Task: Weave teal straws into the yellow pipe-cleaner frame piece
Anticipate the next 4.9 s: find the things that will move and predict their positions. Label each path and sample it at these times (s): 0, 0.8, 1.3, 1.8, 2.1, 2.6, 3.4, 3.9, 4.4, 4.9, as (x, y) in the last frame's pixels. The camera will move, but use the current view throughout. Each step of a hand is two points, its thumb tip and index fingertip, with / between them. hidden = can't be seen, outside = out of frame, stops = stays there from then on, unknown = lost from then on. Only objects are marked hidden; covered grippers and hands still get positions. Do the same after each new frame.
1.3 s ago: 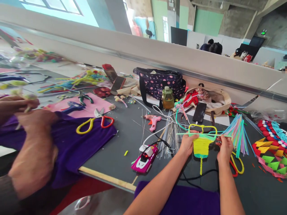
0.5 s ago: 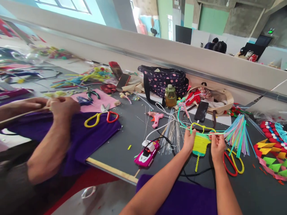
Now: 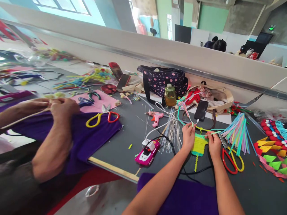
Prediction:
yellow pipe-cleaner frame with teal weaving: (199, 145) (199, 147) (201, 148) (200, 148) (200, 146) (199, 144) (197, 139) (197, 140) (203, 139) (205, 138)
left hand: (194, 127)/(197, 125) (202, 131)/(199, 131) (203, 134)/(205, 134) (205, 133)/(206, 136) (199, 130)/(199, 133) (191, 126)/(191, 130) (185, 124)/(184, 128) (184, 123)/(184, 127) (190, 125)/(189, 128) (191, 124)/(190, 127)
right hand: (209, 133)/(207, 133) (206, 135)/(205, 133) (205, 136)/(202, 135) (207, 135)/(206, 131) (211, 133)/(210, 135) (219, 133)/(217, 136) (217, 133)/(216, 135) (218, 133)/(216, 135) (223, 133)/(222, 136) (227, 133)/(225, 135)

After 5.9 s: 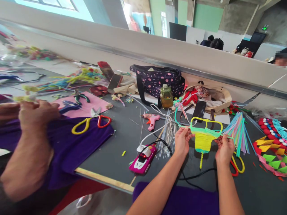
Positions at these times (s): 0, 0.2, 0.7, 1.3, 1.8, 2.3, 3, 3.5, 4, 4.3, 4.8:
left hand: (189, 127)/(188, 129) (190, 127)/(188, 129) (191, 127)/(190, 129) (190, 127)/(189, 129) (190, 127)/(190, 129) (189, 127)/(189, 128) (190, 127)/(189, 128) (189, 126)/(193, 126) (193, 128)/(197, 131) stops
right hand: (225, 134)/(224, 136) (224, 134)/(224, 136) (227, 134)/(227, 135) (225, 135)/(225, 136) (225, 135)/(225, 137) (223, 135)/(223, 137) (221, 135)/(222, 137) (219, 135)/(220, 137) (217, 135)/(218, 136) stops

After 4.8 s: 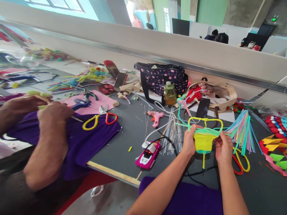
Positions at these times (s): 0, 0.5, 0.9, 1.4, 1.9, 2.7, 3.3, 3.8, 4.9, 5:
yellow pipe-cleaner frame with teal weaving: (204, 141) (210, 140) (211, 140) (212, 141) (213, 141) (206, 138) (207, 139) (207, 142) (205, 139) (205, 139)
left hand: (196, 126)/(200, 130) (195, 125)/(193, 127) (196, 126)/(194, 127) (197, 126)/(195, 128) (198, 126)/(196, 128) (192, 124)/(191, 126) (193, 124)/(192, 126) (195, 126)/(193, 126) (191, 122)/(193, 123) (192, 123)/(193, 123)
right hand: (221, 132)/(222, 133) (226, 132)/(227, 135) (229, 132)/(229, 135) (229, 132)/(230, 135) (231, 133)/(231, 136) (224, 133)/(225, 134) (225, 134)/(225, 135) (225, 135)/(223, 135) (223, 133)/(224, 137) (223, 133)/(224, 137)

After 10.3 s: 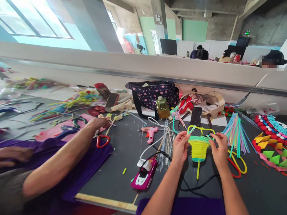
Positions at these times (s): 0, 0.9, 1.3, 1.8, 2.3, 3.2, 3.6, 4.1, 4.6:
yellow pipe-cleaner frame with teal weaving: (199, 149) (203, 148) (205, 146) (205, 148) (203, 147) (202, 152) (201, 151) (201, 152) (199, 151)
left hand: (190, 135)/(186, 133) (194, 136)/(192, 133) (194, 133)/(191, 135) (195, 132)/(194, 132) (191, 131)/(190, 132) (190, 136)/(191, 133) (190, 135)/(188, 129) (190, 134)/(187, 134) unknown
right hand: (211, 140)/(211, 136) (220, 137)/(220, 139) (223, 137)/(223, 139) (221, 138)/(221, 140) (222, 137)/(223, 140) (220, 142)/(222, 143) (220, 140)/(221, 142) (215, 140)/(215, 142) (215, 138)/(215, 141)

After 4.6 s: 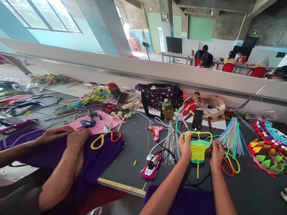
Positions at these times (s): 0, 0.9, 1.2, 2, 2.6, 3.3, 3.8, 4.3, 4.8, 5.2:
yellow pipe-cleaner frame with teal weaving: (198, 151) (202, 147) (203, 146) (204, 144) (203, 146) (205, 146) (205, 146) (206, 147) (205, 144) (207, 146)
right hand: (213, 141)/(213, 143) (216, 137)/(217, 136) (216, 137)/(217, 137) (217, 137)/(217, 137) (215, 138)/(216, 136) (215, 138)/(214, 136) (219, 138)/(218, 138) (225, 137)/(224, 139) (224, 138)/(225, 138) (220, 138)/(221, 136)

